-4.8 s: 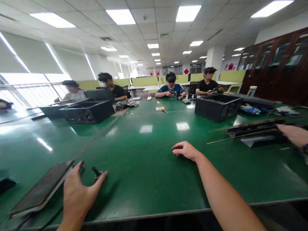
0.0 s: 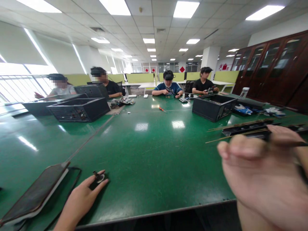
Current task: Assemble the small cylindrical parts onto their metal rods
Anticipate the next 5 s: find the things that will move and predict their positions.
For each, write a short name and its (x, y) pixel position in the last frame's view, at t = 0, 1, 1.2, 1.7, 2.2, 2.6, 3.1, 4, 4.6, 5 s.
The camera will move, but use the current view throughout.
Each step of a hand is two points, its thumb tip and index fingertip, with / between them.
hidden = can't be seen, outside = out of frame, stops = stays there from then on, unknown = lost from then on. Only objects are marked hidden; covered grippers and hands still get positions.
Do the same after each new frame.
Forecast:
metal rod with cylindrical base: (100, 178) (158, 154) (159, 154) (158, 155) (158, 154) (158, 154) (157, 154) (157, 153) stops
small dark cylindrical sleeve: (96, 174) (167, 153) (168, 153) (167, 153) (168, 153) (168, 153) (169, 152) (170, 152) (171, 150) (172, 150)
left hand: (108, 178)/(106, 170) (161, 159)/(163, 152) (161, 159)/(162, 154) (162, 158)/(162, 153) (161, 159)/(162, 152) (161, 158)/(162, 152) (160, 158)/(161, 152) stops

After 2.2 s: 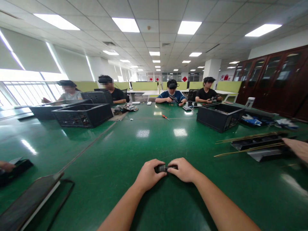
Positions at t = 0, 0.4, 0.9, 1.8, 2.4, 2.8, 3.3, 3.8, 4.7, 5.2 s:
metal rod with cylindrical base: (162, 169) (162, 169) (161, 168) (161, 167) (160, 166) (159, 166) (157, 164) (96, 180) (97, 192) (97, 192)
small dark cylindrical sleeve: (173, 167) (173, 167) (174, 167) (175, 166) (177, 164) (178, 163) (183, 162) (184, 158) (173, 162) (166, 165)
left hand: (165, 174)/(166, 166) (165, 173)/(166, 166) (165, 173)/(165, 165) (163, 172)/(165, 164) (163, 171)/(164, 163) (163, 171)/(163, 163) (160, 166)/(160, 159) (104, 179)/(101, 177) (174, 168)/(168, 153) (172, 172)/(170, 162)
right hand: (168, 170)/(166, 169) (168, 170)/(166, 170) (169, 169)/(167, 169) (170, 169)/(169, 168) (172, 167)/(171, 166) (173, 167)/(171, 166) (179, 168)/(177, 166) (178, 161)/(179, 161) (172, 169)/(165, 165) (169, 169)/(166, 169)

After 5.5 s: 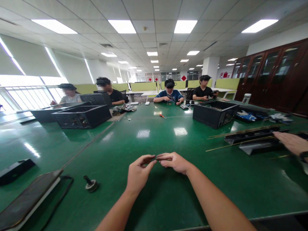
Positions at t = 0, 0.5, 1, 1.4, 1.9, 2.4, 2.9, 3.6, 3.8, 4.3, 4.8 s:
metal rod with cylindrical base: (91, 185) (91, 185) (123, 171) (144, 161) (155, 162) stops
small dark cylindrical sleeve: (153, 159) (152, 159) (150, 158) (149, 158) (166, 161) (168, 162) stops
right hand: (161, 164)/(156, 160) (162, 164)/(159, 159) (162, 167)/(158, 160) (163, 163)/(165, 145) (163, 168)/(162, 160) (164, 166)/(162, 164) (164, 167)/(163, 164) stops

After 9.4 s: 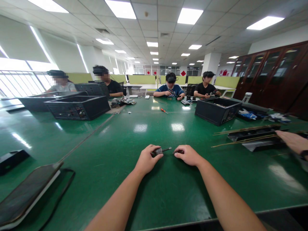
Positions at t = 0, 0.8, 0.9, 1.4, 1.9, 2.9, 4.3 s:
metal rod with cylindrical base: (159, 151) (92, 181) (93, 181) (93, 181) (93, 181) (93, 181) (164, 158)
small dark cylindrical sleeve: (179, 152) (180, 150) (179, 149) (171, 154) (92, 153) (81, 176) (172, 156)
left hand: (162, 154)/(161, 149) (94, 185)/(88, 175) (97, 183)/(81, 168) (174, 159)/(175, 153) (100, 153)/(97, 149) (93, 181)/(88, 180) (166, 163)/(168, 156)
right hand: (175, 155)/(173, 154) (176, 153)/(174, 152) (175, 152)/(173, 151) (174, 155)/(170, 160) (171, 161)/(163, 158) (171, 163)/(163, 159) (169, 161)/(168, 159)

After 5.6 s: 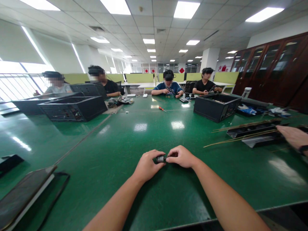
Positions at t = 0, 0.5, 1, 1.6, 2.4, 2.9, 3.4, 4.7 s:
small dark cylindrical sleeve: (170, 157) (171, 157) (171, 157) (172, 156) (173, 155) (174, 155) (175, 154) (177, 153)
right hand: (167, 161)/(167, 161) (167, 161)/(167, 161) (167, 161)/(167, 161) (168, 160)/(168, 161) (168, 160)/(168, 161) (169, 159)/(169, 161) (170, 159)/(170, 160) (172, 157)/(172, 159)

